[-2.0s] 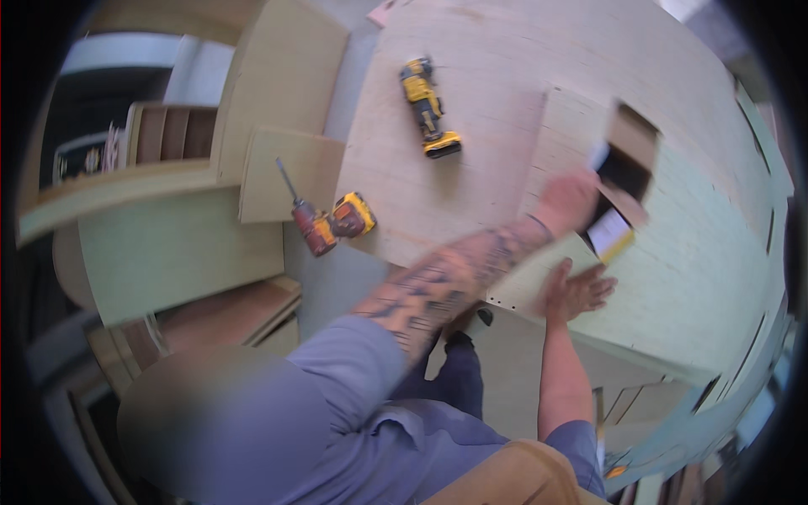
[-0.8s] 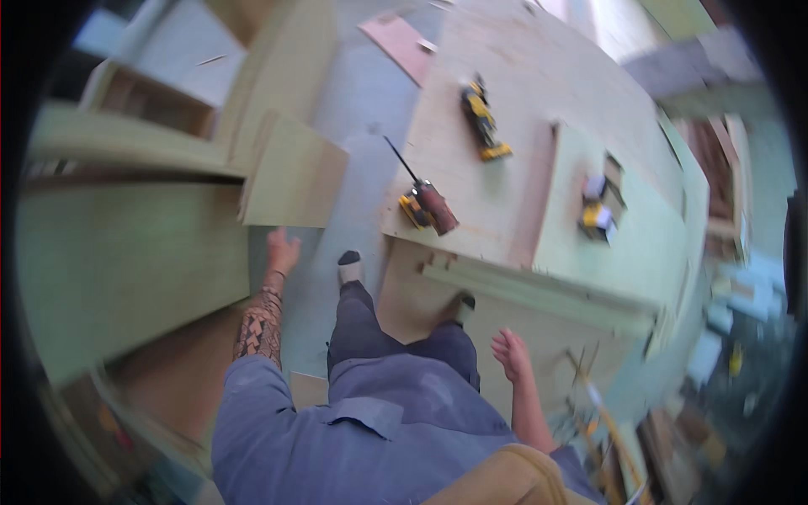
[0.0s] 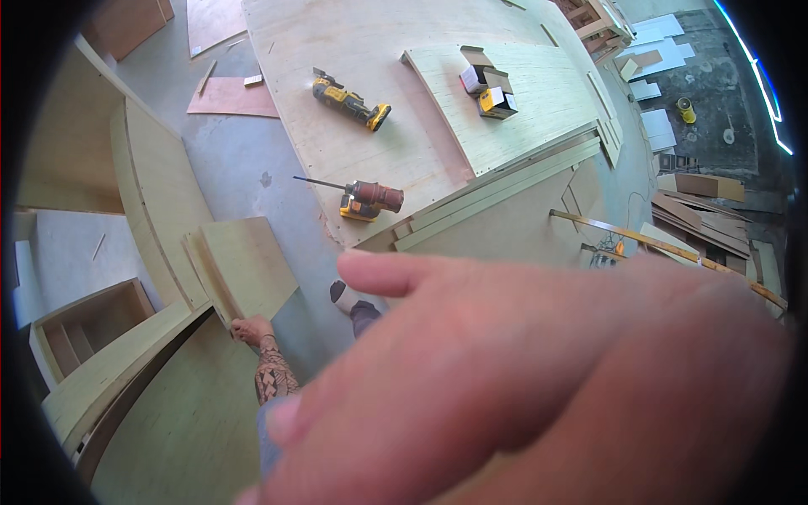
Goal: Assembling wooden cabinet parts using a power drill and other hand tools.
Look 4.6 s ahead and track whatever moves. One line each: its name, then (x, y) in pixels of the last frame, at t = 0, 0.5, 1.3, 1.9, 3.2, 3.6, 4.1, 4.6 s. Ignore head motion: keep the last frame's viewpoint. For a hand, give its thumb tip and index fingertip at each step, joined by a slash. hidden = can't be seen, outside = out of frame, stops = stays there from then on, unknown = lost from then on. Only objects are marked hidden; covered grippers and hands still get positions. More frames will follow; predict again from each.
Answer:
square plywood panel: (249, 268) (280, 266) (607, 233) (456, 118) (465, 89) (479, 91) (481, 104) (481, 104)
left hand: (261, 318)/(241, 322) (273, 291)/(262, 300) unknown
right hand: (707, 384)/(409, 156) (747, 333)/(645, 205) (467, 261)/(445, 267) (477, 192)/(463, 202) (486, 155)/(481, 163) (489, 112)/(489, 105) (479, 105)/(476, 108) (493, 99)/(494, 99)

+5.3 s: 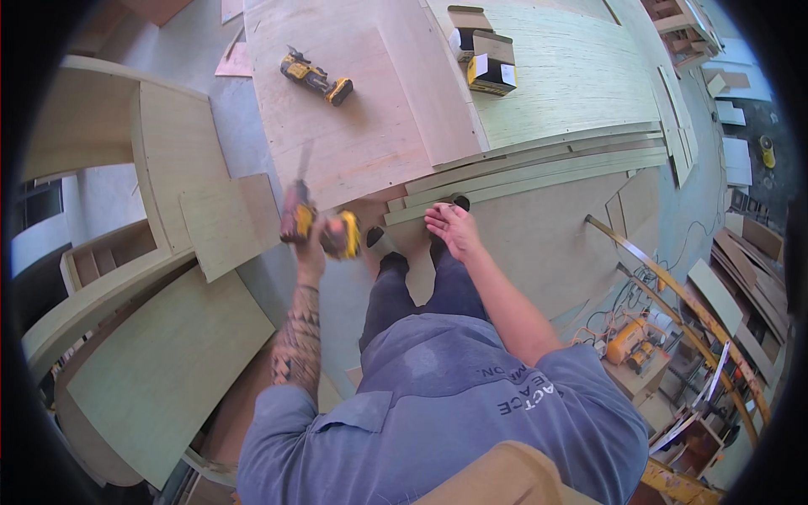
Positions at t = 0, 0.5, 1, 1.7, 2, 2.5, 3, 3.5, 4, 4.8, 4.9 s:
red and yellow cordless impact driver: (313, 225) (368, 274) (383, 265) (321, 213) (306, 184) (310, 192) (348, 224) (349, 218) stops
square plywood panel: (432, 76) (432, 76) (432, 76) (432, 76) (443, 123) (498, 148) (500, 145) (502, 139) (506, 134) (494, 135) (494, 135)
left hand: (320, 219)/(314, 208) (372, 265)/(371, 261) (381, 257)/(380, 255) (326, 214)/(324, 198) (314, 182)/(304, 167) (316, 188)/(311, 171) (354, 224)/(356, 214) (358, 218)/(362, 209) stops
right hand: (443, 204)/(436, 205) (431, 199)/(424, 200) (441, 197)/(434, 199) (423, 178)/(450, 171) (435, 158)/(447, 142) (442, 148)/(456, 131) (445, 150)/(456, 138) (446, 150)/(467, 136) (445, 147)/(460, 145) stops

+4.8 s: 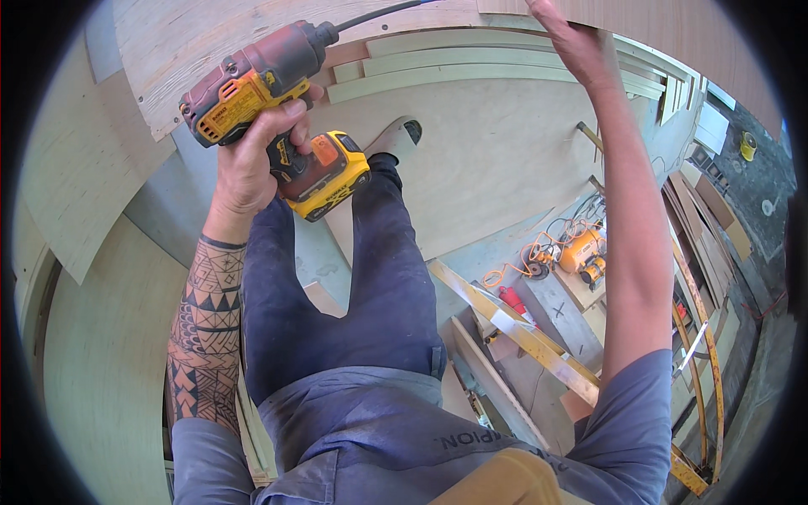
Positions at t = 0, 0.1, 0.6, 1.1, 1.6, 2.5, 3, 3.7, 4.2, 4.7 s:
red and yellow cordless impact driver: (265, 107) (265, 109) (272, 110) (272, 108) (272, 105) (278, 81) (284, 90) (298, 58) (308, 49) (313, 60)
square plywood panel: (663, 28) (660, 26) (662, 26) (659, 21) (648, 24) (642, 20) (645, 13) (680, 12) (685, 19) (703, 34)
right hand: outside/(539, 0) outside outside outside outside (536, 2)/outside (537, 0)/outside (548, 6)/(560, 5) (550, 7)/(561, 10) (549, 20)/(559, 20)

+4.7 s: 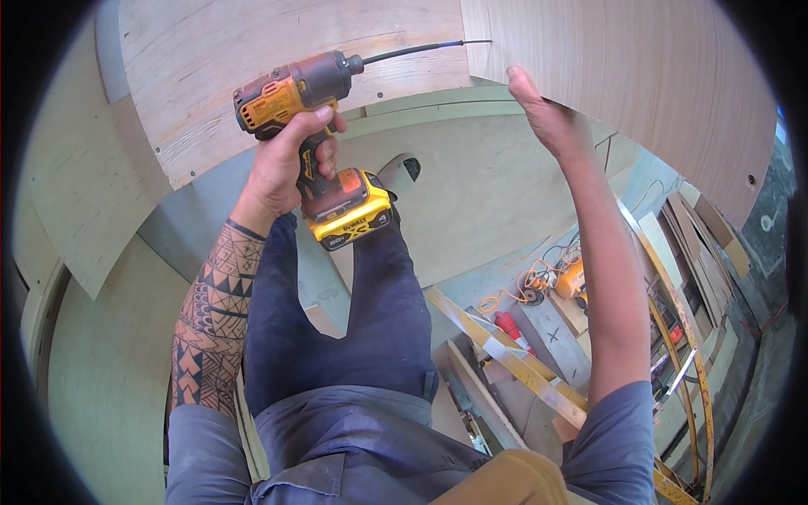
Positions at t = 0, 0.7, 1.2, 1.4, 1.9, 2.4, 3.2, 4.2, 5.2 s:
red and yellow cordless impact driver: (306, 124) (302, 138) (294, 156) (287, 161) (289, 160) (292, 159) (146, 165) outside outside
square plywood panel: (631, 73) (638, 89) hidden hidden hidden hidden hidden hidden hidden
black screw: (478, 42) (466, 54) (436, 67) hidden hidden hidden hidden hidden hidden
left hand: (326, 111)/(338, 126) (323, 128)/(340, 136) (300, 141)/(322, 147) (291, 148)/(308, 158) (295, 145)/(308, 158) (300, 145)/(314, 159) (153, 131)/(169, 139) (168, 6)/(144, 28) outside/(159, 6)
right hand: (508, 72)/(523, 67) (493, 81)/(508, 71) (507, 26)/(517, 4) (511, 31)/outside (505, 34)/(504, 2) (498, 35)/(498, 3) (502, 25)/(508, 2) outside outside

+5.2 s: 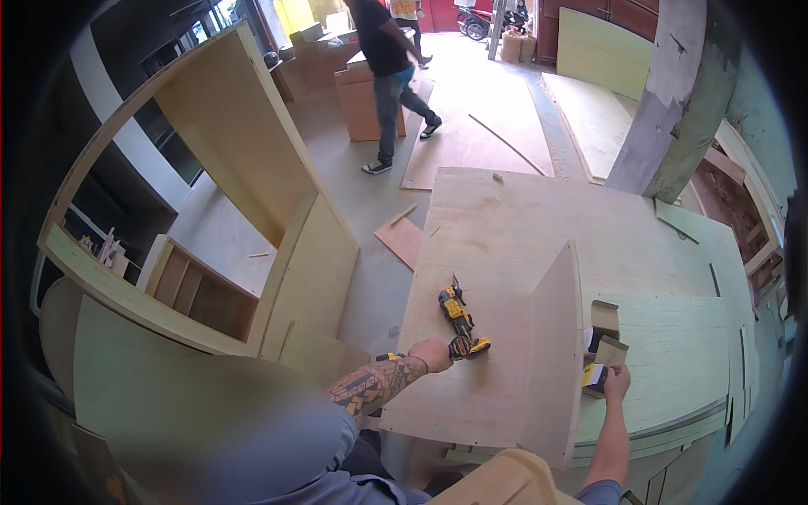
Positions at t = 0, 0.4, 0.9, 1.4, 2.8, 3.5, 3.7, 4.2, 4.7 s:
red and yellow cordless impact driver: (452, 350) (457, 347) (407, 386) (394, 395) (452, 313) (460, 315) (461, 318) (446, 308) (431, 275)
yellow and black oscillating multi-tool: (458, 317) (458, 317) (458, 317) (458, 317) (458, 317) (458, 317) (458, 317) (458, 317) (457, 337)
black screw: hidden hidden hidden (523, 425) (531, 324) (537, 326) (539, 328) (530, 322) (513, 287)
left hand: (447, 361)/(440, 357) (451, 356)/(445, 352) (409, 400)/(409, 393) (403, 417)/(402, 408) (459, 310)/(464, 319) (469, 313)/(475, 323) (469, 316)/(476, 327) (451, 305)/(459, 318) (434, 270)/(442, 287)
right hand: (613, 369)/(613, 367) (644, 389)/(644, 387) (493, 450)/(497, 449) (515, 429)/(512, 425) (628, 288)/(634, 287) (583, 321)/(587, 298) (578, 324)/(582, 300) (648, 253)/(655, 263) (457, 366)/(477, 345)

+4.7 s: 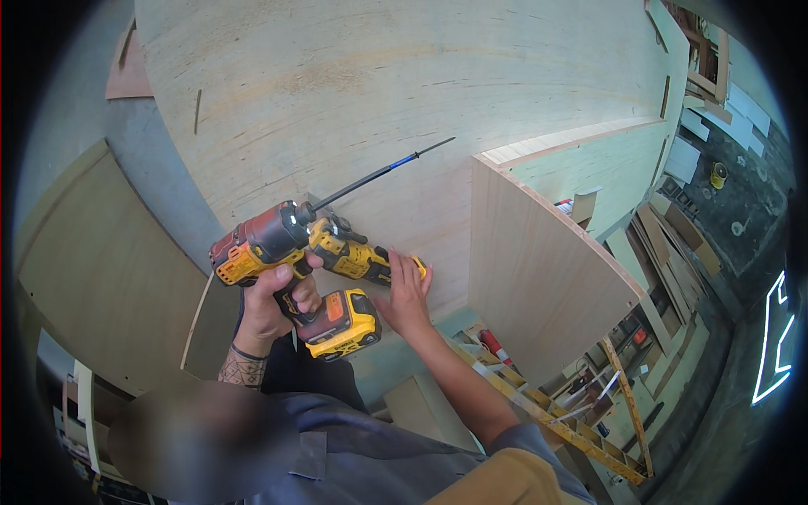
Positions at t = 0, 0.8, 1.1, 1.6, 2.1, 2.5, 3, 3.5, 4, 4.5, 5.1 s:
red and yellow cordless impact driver: (278, 265) (354, 254) (368, 257) (368, 256) (374, 256) (379, 256) (384, 254) (392, 249) (299, 230) (230, 209) (255, 187)
yellow and black oscillating multi-tool: (364, 260) (430, 295) stops
black screw: (437, 145) (462, 177) (476, 182) (477, 188) (478, 189) (478, 188) (478, 186) (479, 184) hidden hidden hidden
left hand: (281, 265)/(313, 260) (364, 246)/(380, 253) (382, 251)/(397, 258) (384, 254)/(392, 263) (390, 256)/(397, 265) (397, 255)/(402, 263) (402, 252)/(407, 260) (407, 243)/(417, 255) (319, 226)/(319, 222) (255, 221)/(239, 194) (279, 209)/(254, 193)
right hand: (384, 292)/(395, 253) (470, 356)/(464, 338) (629, 176)/(631, 145) (542, 180)/(550, 135) (539, 178)/(548, 139) (538, 178)/(548, 141) (539, 178)/(547, 140) (538, 178)/(546, 140) (571, 168)/(583, 149) (565, 217)/(566, 216) (537, 241)/(535, 240)

